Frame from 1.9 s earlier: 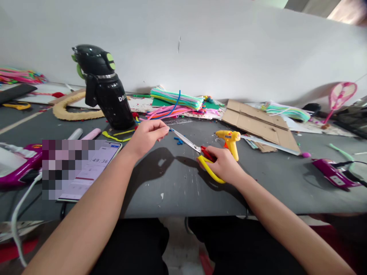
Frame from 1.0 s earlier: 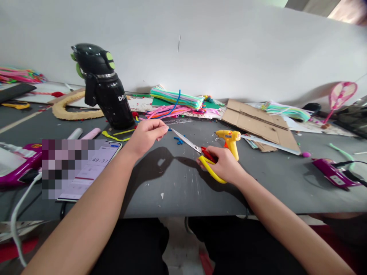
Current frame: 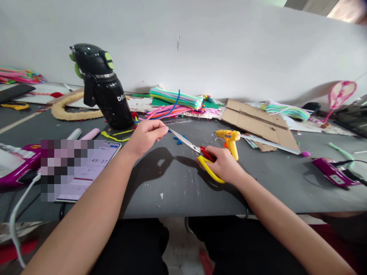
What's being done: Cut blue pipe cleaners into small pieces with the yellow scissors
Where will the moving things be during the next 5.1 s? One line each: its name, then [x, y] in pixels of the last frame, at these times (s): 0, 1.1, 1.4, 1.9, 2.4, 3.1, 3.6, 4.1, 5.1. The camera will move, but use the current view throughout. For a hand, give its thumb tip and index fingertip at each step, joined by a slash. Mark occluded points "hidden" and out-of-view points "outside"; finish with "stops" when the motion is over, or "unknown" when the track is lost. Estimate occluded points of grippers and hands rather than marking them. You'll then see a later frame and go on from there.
yellow and red scissors: [200, 153] [201, 153] [201, 152] [200, 153] [201, 153] [202, 151] [203, 149] [202, 150] [205, 146]
short blue pipe cleaner piece: [169, 129] [170, 129] [169, 129] [169, 130] [170, 130] [170, 130] [167, 127] [125, 163] [121, 162]
left hand: [169, 130]/[164, 137] [168, 128]/[164, 134] [168, 130]/[165, 135] [168, 131]/[165, 135] [167, 131]/[164, 136] [168, 130]/[164, 136] [163, 131]/[161, 135] [122, 166]/[123, 166] [172, 142]/[174, 139]

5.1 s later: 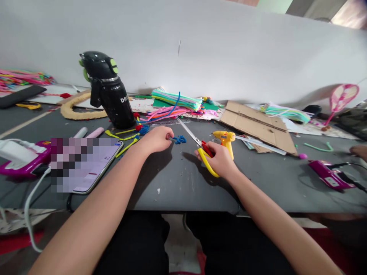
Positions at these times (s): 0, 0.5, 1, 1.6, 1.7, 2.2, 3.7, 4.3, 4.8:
short blue pipe cleaner piece: [174, 138] [171, 133] [168, 127] [170, 130] stops
left hand: [171, 141]/[173, 139] [171, 134]/[170, 135] [170, 127]/[166, 131] [169, 128]/[166, 133] [169, 128]/[166, 134] stops

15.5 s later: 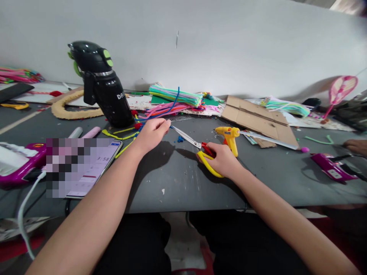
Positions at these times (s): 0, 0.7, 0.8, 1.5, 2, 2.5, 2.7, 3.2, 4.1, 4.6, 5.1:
short blue pipe cleaner piece: [172, 127] [172, 127] [172, 127] [172, 128] [172, 128] [172, 128] [172, 128] [172, 127] [172, 127] [172, 128] [165, 132]
left hand: [172, 122]/[165, 133] [173, 123]/[164, 133] [173, 123]/[164, 134] [172, 122]/[165, 133] [173, 123]/[166, 133] [173, 124]/[167, 133] [172, 124]/[167, 133] [173, 123]/[167, 132] [173, 123]/[167, 131] [173, 125]/[167, 132] [163, 122]/[159, 128]

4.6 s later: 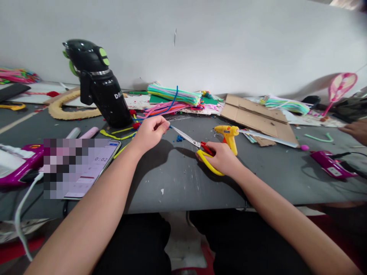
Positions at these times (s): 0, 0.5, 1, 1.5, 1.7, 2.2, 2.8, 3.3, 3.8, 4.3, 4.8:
short blue pipe cleaner piece: [171, 127] [163, 132] [157, 136] [158, 136] [157, 135] [163, 130] [171, 131] [147, 145] [119, 161] hidden hidden
left hand: [171, 124]/[166, 131] [161, 122]/[158, 127] [156, 120]/[154, 129] [155, 136]/[156, 135] [154, 135]/[155, 136] [162, 132]/[162, 132] [169, 133]/[168, 133] [126, 148]/[128, 150] [112, 165]/[114, 167] [136, 137]/[131, 145] [144, 97]/[147, 105]
right hand: [199, 156]/[210, 158] [199, 155]/[210, 157] [201, 157]/[210, 158] [202, 158]/[211, 158] [202, 157]/[211, 158] [203, 157]/[211, 157] [203, 155]/[208, 156] [203, 155]/[210, 157] [201, 156]/[210, 157] [196, 156]/[202, 151] [201, 147]/[207, 147]

